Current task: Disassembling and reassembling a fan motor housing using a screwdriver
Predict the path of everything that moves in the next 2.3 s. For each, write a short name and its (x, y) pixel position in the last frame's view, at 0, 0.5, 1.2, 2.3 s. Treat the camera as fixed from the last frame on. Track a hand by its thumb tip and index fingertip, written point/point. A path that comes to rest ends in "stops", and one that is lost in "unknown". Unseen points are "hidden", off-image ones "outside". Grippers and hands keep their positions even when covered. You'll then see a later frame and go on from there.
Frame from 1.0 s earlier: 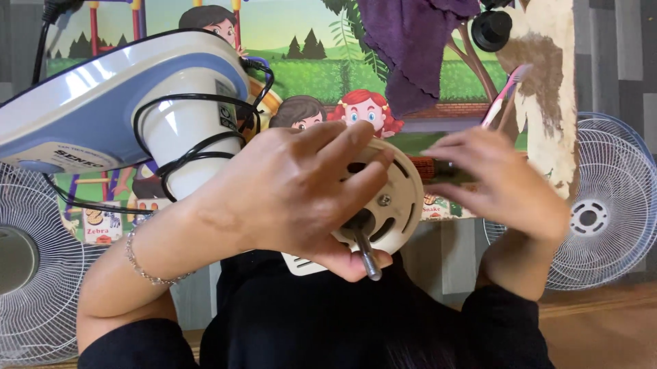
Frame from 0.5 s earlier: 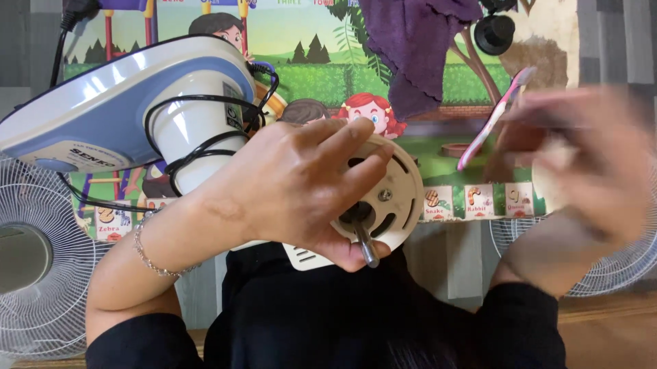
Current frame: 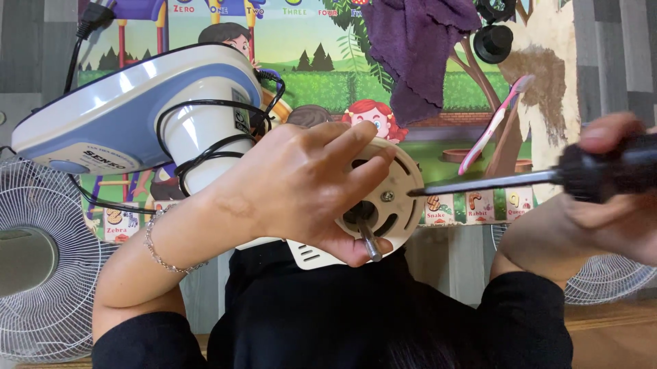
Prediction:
screwdriver with black and red handle: (570, 174) (538, 178) (539, 179) (547, 184)
right hand: (627, 166)/(622, 138) outside outside outside

